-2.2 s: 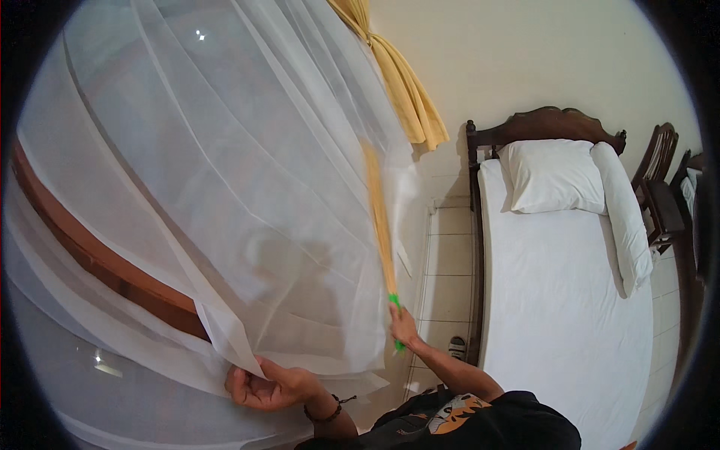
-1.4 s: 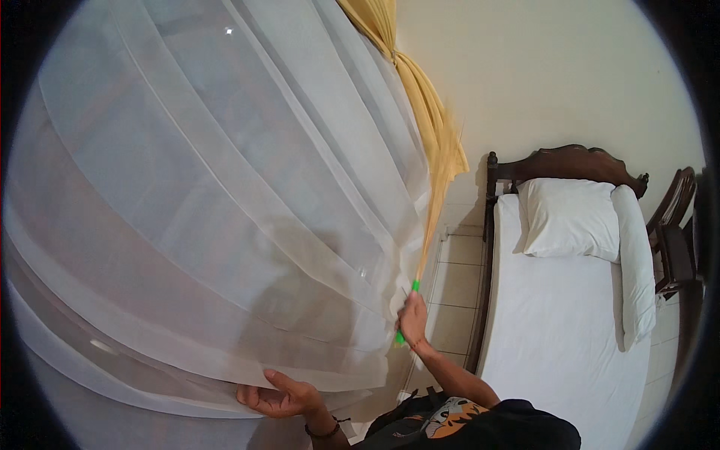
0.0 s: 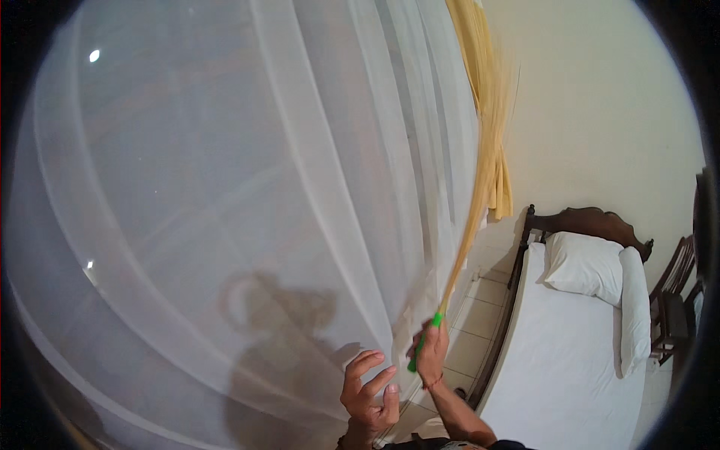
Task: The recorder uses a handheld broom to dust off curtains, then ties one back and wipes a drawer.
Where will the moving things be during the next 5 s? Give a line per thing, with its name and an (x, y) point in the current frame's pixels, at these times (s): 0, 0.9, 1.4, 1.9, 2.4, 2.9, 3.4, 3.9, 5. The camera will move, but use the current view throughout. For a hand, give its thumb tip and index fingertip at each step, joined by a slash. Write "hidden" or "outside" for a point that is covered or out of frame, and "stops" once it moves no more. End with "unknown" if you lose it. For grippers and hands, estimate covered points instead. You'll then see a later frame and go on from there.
stick broom with green handle: (472, 225) (351, 272) (362, 334) (317, 356) (325, 381) outside (379, 438) outside outside
sheer white curtain panel: (416, 157) (468, 166) (435, 240) stops
sheer white curtain panel: (191, 214) (201, 229) (213, 236) (187, 366) (165, 424) (222, 356) (222, 342) (222, 326) (243, 423)
left hand: (391, 383)/(393, 367) (324, 426)/(299, 401) (320, 436)/(301, 414) outside outside outside outside outside unknown
right hand: (434, 325)/(424, 329) (349, 391)/(354, 387) (363, 434)/(364, 435) outside outside outside outside outside outside

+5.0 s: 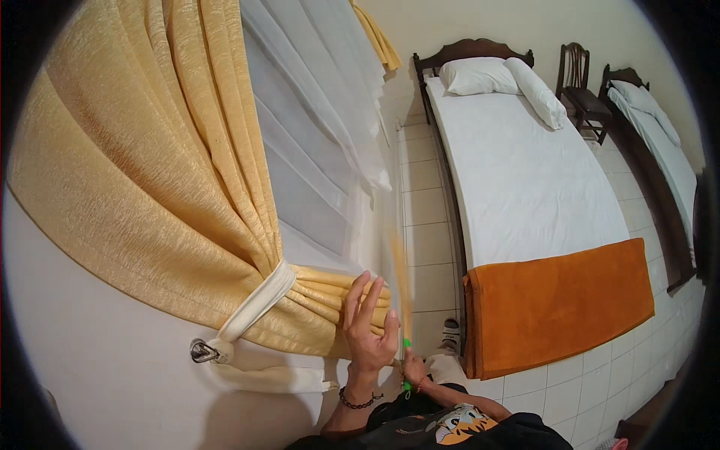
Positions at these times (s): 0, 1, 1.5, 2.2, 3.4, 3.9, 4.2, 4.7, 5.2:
stick broom with green handle: (404, 304) (361, 172) (386, 214) (387, 156) (427, 240) (453, 289) (474, 318) (467, 334) (488, 434)
sheer white curtain panel: (354, 73) (354, 73) (352, 44) (356, 35) (362, 58) stops
sheer white curtain panel: (309, 141) (297, 102) (284, 119) (293, 97) (346, 158) stops
left hand: (394, 312)/(381, 281) (409, 261)/(394, 227) (410, 254)/(395, 222) (426, 243)/(412, 214) (442, 275)/(437, 246) (456, 356)/(439, 344) (471, 380)/(454, 372) (482, 398)/(463, 401) (500, 446)/(481, 448)
right hand: (406, 348)/(403, 356) (383, 240)/(384, 253) (400, 253)/(395, 272) (384, 170)/(378, 195) (439, 293)/(442, 305) (448, 351)/(443, 356) (462, 381)/(460, 384) (470, 400)/(468, 402) outside

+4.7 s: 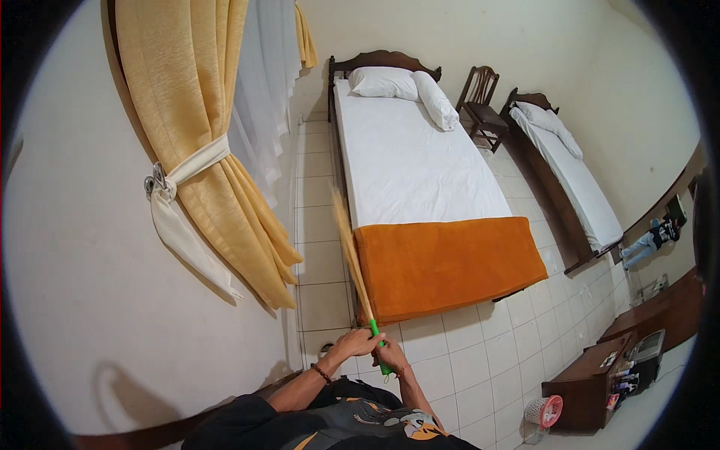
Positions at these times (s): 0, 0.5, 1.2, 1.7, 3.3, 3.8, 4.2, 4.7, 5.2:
stick broom with green handle: (358, 279) (396, 379) (467, 401) (513, 380) (578, 416) (584, 433) (584, 436) (579, 441) (562, 439)
left hand: (385, 336)/(367, 346) (420, 395)/(402, 403) (471, 425)/(455, 429) (515, 399)/(506, 403) (602, 416)/(595, 418) (595, 427)/(591, 429) (597, 429)/(593, 430) (596, 434)/(595, 434) (580, 437)/(578, 436)
right hand: (374, 343)/(372, 347) (414, 404)/(417, 412) (466, 431)/(460, 435) (507, 418)/(506, 418) (545, 445)/(545, 448) (610, 429)/(610, 434) (609, 433)/(608, 435) (595, 443)/(596, 443) (576, 441)/(574, 441)

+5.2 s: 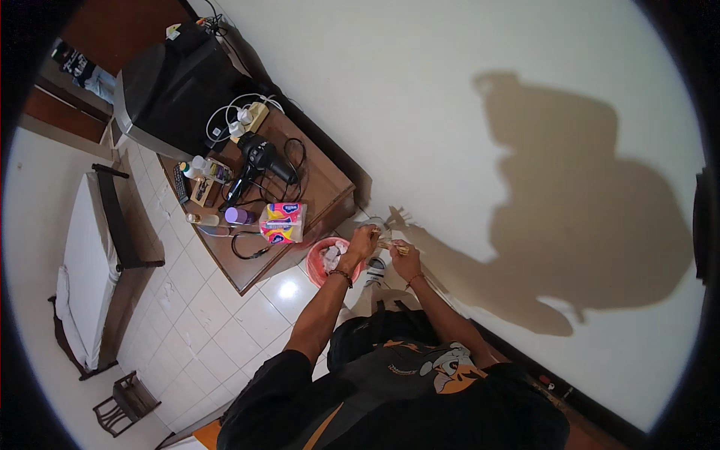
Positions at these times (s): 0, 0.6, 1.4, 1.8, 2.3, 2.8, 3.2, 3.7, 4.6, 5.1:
stick broom with green handle: (386, 243) (392, 237) (400, 230) (380, 231) stops
left hand: (382, 232)/(379, 232) (386, 223)/(387, 215) (387, 233)/(387, 217) (362, 266)/(361, 256) (310, 303)/(310, 292) (269, 341)/(268, 331) (253, 348)/(252, 339) (215, 321)/(214, 313) (172, 267)/(175, 259) (155, 260)/(159, 254)
right hand: (392, 247)/(392, 245) (403, 243)/(402, 240) (397, 251)/(401, 241) (370, 272)/(367, 273) (320, 293)/(317, 291) (273, 336)/(274, 332) (252, 342)/(254, 339) (216, 315)/(220, 315) (171, 268)/(177, 266) (150, 260)/(154, 256)

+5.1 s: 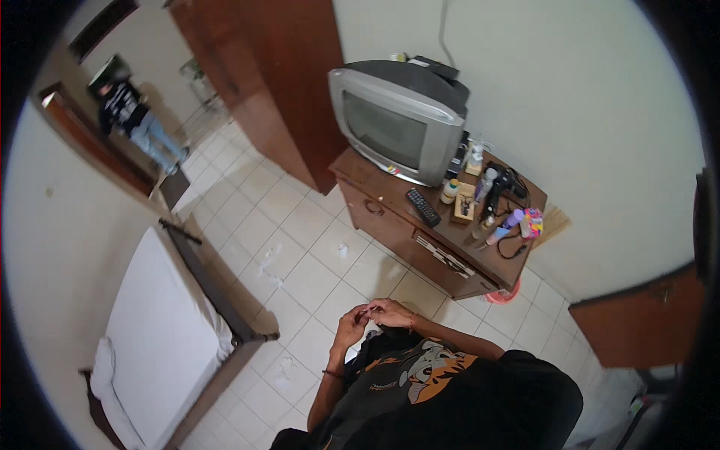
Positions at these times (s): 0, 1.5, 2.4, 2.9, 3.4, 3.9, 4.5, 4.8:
left hand: (367, 315)/(368, 307) (367, 234)/(374, 230) (348, 226)/(357, 230) (334, 246)/(342, 249) (302, 246)/(310, 246) (274, 229)/(282, 229) (241, 205)/(242, 209) (234, 196)/(234, 199)
right hand: (367, 314)/(366, 310) (370, 228)/(372, 232) (343, 228)/(350, 230) (329, 248)/(335, 248) (296, 252)/(299, 250) (277, 232)/(281, 230) (236, 207)/(240, 207) (229, 193)/(235, 199)

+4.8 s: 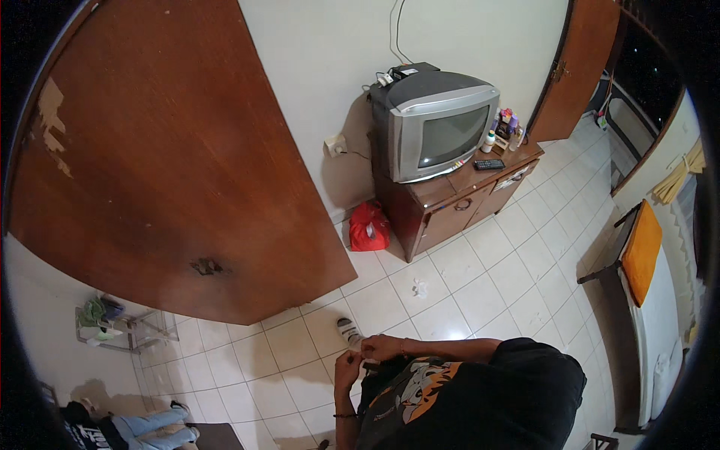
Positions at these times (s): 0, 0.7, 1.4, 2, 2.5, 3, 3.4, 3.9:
left hand: (361, 353)/(361, 357) (265, 331)/(266, 333) (222, 361)/(224, 363) (192, 344)/(194, 347) (171, 327)/(174, 329) (160, 330)/(161, 329) (155, 343)/(156, 342) (145, 369)/(147, 369)
right hand: (359, 356)/(367, 353) (261, 332)/(270, 330) (219, 367)/(227, 363) (186, 347)/(195, 346) (166, 333)/(174, 330) (148, 332)/(156, 332) (148, 343)/(154, 344) (141, 370)/(145, 371)

